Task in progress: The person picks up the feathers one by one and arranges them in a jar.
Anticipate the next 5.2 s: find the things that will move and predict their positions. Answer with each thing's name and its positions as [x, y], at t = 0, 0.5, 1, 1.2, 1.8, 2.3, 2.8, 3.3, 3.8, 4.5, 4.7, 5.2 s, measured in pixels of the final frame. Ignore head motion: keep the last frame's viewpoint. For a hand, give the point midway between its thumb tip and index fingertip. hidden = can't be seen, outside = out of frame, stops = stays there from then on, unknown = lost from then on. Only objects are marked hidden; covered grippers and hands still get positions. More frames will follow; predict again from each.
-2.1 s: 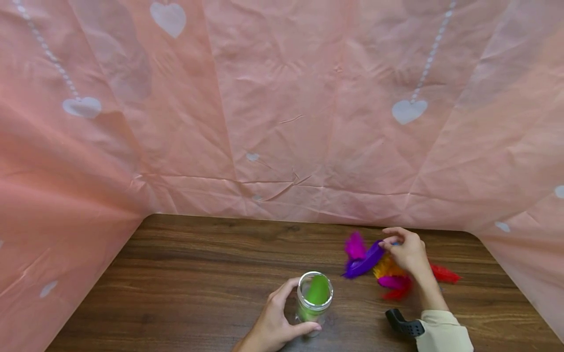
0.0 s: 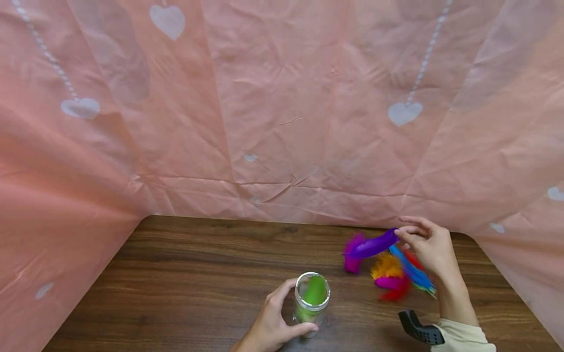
purple feather: [373, 246] [372, 245] [370, 244] [370, 243] [367, 244] [366, 246] [362, 245] [356, 248] [348, 255] [334, 270] [327, 274] [307, 294]
right hand: [402, 224] [402, 222] [400, 221] [400, 221] [400, 219] [401, 220] [399, 221] [392, 224] [384, 233] [362, 248] [353, 251] [342, 251]

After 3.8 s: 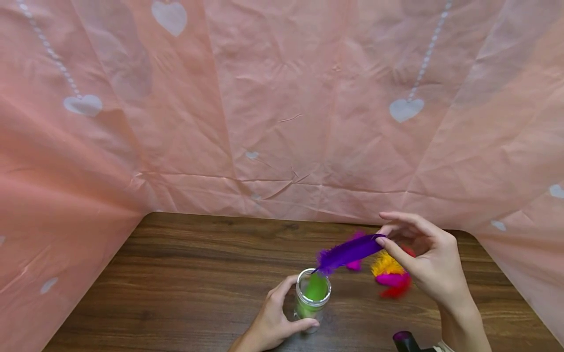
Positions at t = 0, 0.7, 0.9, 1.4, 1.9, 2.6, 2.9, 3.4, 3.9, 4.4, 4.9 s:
purple feather: [349, 252] [335, 266] [328, 271] [308, 290] stops
right hand: [384, 229] [362, 245] [353, 248] [343, 248] [356, 240] [362, 228] [364, 227] [367, 224] [367, 225] [367, 229] [368, 234]

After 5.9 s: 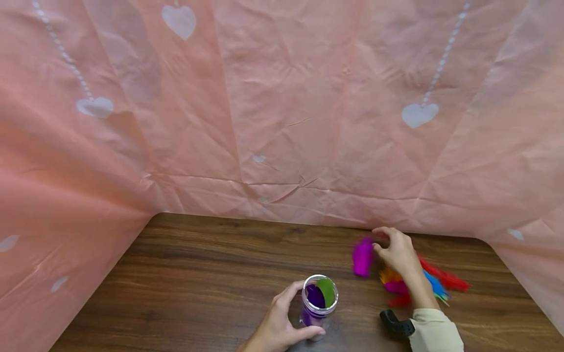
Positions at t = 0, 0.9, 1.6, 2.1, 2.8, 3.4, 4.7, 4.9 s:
right hand: [378, 239] [375, 237] [374, 240] [373, 241] [372, 244] [376, 240] [387, 230] [388, 228]

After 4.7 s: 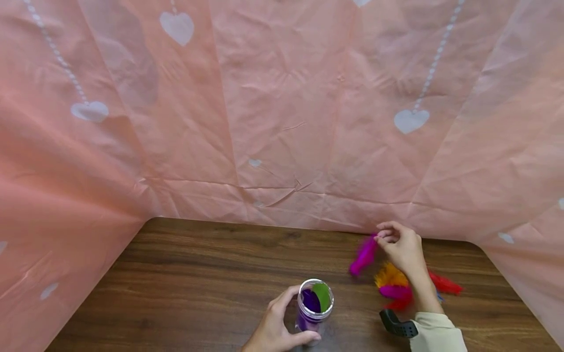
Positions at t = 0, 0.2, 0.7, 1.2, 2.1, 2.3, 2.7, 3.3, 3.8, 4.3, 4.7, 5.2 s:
fluffy magenta feather: [365, 255] [366, 253] [365, 248] [367, 246] [364, 247] [362, 248] [359, 250] [346, 256] [334, 266] [322, 279] [318, 287] [310, 307]
right hand: [381, 233] [382, 231] [383, 225] [387, 222] [387, 222] [385, 222] [380, 223] [370, 227] [353, 235] [336, 250] [329, 257] [330, 258]

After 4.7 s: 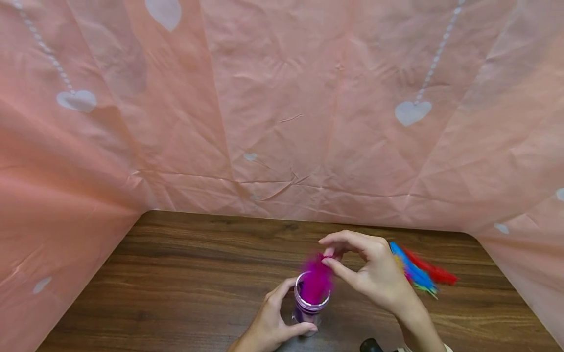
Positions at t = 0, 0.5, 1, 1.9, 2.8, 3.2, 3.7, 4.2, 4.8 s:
fluffy magenta feather: [316, 282] [308, 302] stops
right hand: [326, 254] [328, 255] [342, 247] [368, 247] [395, 236] [398, 235] [400, 234] [403, 233] [405, 232]

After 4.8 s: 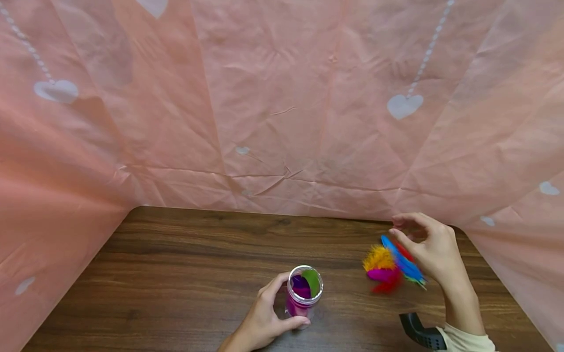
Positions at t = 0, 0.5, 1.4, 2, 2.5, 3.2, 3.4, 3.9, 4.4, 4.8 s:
right hand: [397, 226] [399, 227] [399, 227] [398, 230] [400, 231] [402, 233] [402, 235] [403, 237] [403, 242] [403, 243]

